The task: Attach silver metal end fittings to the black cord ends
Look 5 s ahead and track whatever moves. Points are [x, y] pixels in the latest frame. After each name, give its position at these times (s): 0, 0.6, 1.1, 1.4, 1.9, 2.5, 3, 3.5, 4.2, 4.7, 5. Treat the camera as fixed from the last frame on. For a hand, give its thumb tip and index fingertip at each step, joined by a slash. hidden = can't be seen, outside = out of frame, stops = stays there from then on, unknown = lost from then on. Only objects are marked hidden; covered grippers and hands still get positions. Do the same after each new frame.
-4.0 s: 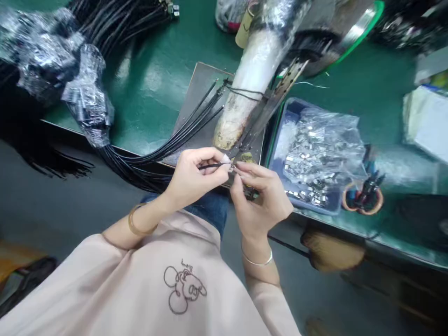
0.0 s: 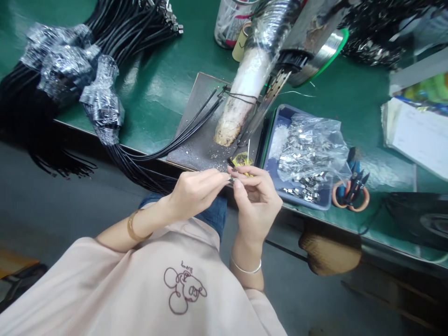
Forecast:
black cord: [225, 182] [203, 171] [208, 170] [210, 167] [212, 160] [211, 160] [212, 160] [211, 164] stops
silver metal end fitting: [232, 179] [226, 176] [230, 173] [230, 171] [232, 162] [231, 161] [232, 162] [231, 166] [232, 163] stops
left hand: [225, 180]/[227, 186] [235, 176]/[222, 179] [228, 174]/[226, 179] [227, 171]/[224, 178] [233, 162]/[231, 166] [229, 163]/[229, 166] [230, 162]/[230, 168] [231, 169]/[229, 173] [229, 162]/[227, 169] stops
right hand: [234, 180]/[231, 183] [244, 180]/[246, 183] [234, 180]/[237, 181] [233, 178]/[233, 182] [234, 169]/[232, 176] [233, 171]/[232, 180] [234, 170]/[233, 173] stops

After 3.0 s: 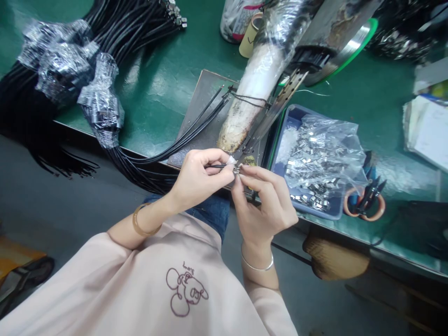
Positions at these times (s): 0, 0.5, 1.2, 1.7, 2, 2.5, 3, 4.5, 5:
black cord: [215, 166] [213, 170] [213, 169] [212, 170] [213, 169] [213, 176] [208, 178] [211, 170] [210, 169]
left hand: [235, 170]/[235, 175] [235, 177]/[232, 181] [233, 169]/[231, 176] [231, 169]/[229, 176] [232, 170]/[231, 177] [233, 176]/[229, 182] [231, 179]/[231, 184] [231, 169]/[232, 178] [229, 170]/[233, 178]

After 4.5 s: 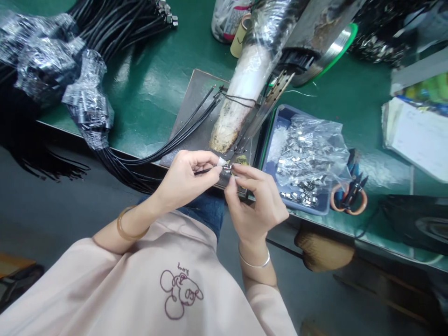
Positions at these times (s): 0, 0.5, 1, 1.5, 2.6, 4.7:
black cord: [204, 171] [203, 169] [207, 177] [205, 183] [201, 185] [197, 187]
silver metal end fitting: [227, 169] [225, 168] [231, 177] [228, 185] [224, 186] [223, 186]
left hand: [224, 169]/[224, 179] [221, 171]/[226, 178] [221, 180]/[217, 183] [221, 185]/[220, 188] [221, 185]/[214, 199] [223, 193]/[215, 193]

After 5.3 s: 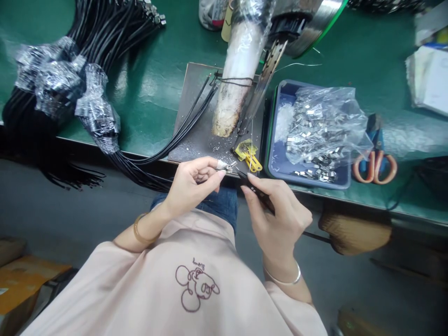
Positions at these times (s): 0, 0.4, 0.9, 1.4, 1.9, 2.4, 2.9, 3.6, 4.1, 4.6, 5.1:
black cord: [204, 175] [207, 180] [210, 178] [210, 177] [212, 184] [201, 175] [202, 177] [204, 180] [204, 180] [207, 181] [211, 180]
small black snips: [255, 188] [251, 185] [251, 184] [251, 182] [250, 182] [305, 178] [376, 163] [255, 185] [253, 185] [250, 186] [250, 187]
left hand: [228, 175]/[222, 175] [226, 174]/[225, 176] [227, 173]/[228, 174] [227, 171]/[229, 174] [227, 174]/[235, 174] [231, 172]/[221, 173] [228, 178]/[223, 177] [225, 174]/[226, 175] [226, 174]/[227, 176] stops
right hand: [243, 187]/[243, 180] [242, 185]/[241, 178] [241, 184]/[241, 177] [242, 183]/[241, 174] [242, 182]/[240, 175] [292, 182]/[300, 162] [352, 170]/[379, 157] [247, 186]/[245, 172] [244, 187]/[242, 172] stops

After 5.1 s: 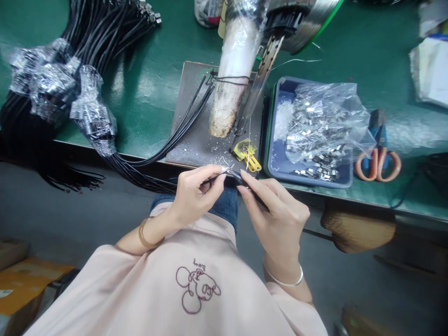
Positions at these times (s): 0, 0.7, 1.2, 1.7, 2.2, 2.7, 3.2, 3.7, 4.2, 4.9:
black cord: [209, 181] [209, 183] [199, 184] [201, 182] [199, 172] [204, 171] [205, 162] stops
silver metal end fitting: [230, 169] [228, 170] [228, 171] [227, 171] [226, 167] [230, 162] [231, 154] [230, 151] [230, 152] [230, 155]
small black snips: [249, 188] [246, 187] [384, 162] [387, 165] [369, 173] stops
left hand: [225, 175]/[228, 178] [222, 178]/[228, 178] [225, 178]/[221, 178] [222, 180]/[221, 180] [220, 169]/[218, 175] [227, 166]/[227, 171] [226, 158]/[227, 161] [226, 154]/[229, 157] [225, 156]/[228, 158] [227, 160]/[228, 164]
right hand: [241, 187]/[238, 173] [237, 186]/[237, 170] [364, 174]/[401, 158] [367, 142]/[400, 129] [237, 175]/[236, 178] [235, 177]/[232, 178] [237, 163]/[236, 165] [236, 161]/[236, 164] [236, 160]/[237, 165] [239, 164]/[240, 168]

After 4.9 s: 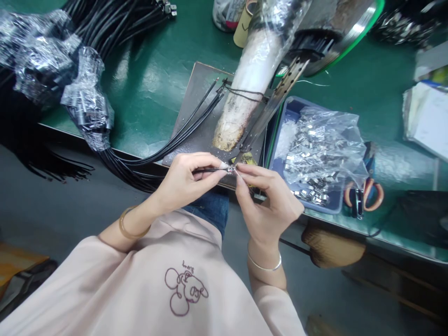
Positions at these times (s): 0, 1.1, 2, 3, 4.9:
black cord: [206, 170] [199, 187] [213, 187] [208, 174] hidden
silver metal end fitting: [231, 169] [230, 189] [235, 183] [233, 174] hidden
left hand: [227, 173]/[227, 177] [231, 198]/[222, 197] [223, 185]/[217, 198] [229, 177]/[228, 181] [169, 133]/[167, 131]
right hand: [239, 179]/[240, 184] [288, 171]/[293, 179] [242, 184]/[232, 194] [235, 181]/[236, 186] [279, 201]/[299, 197]

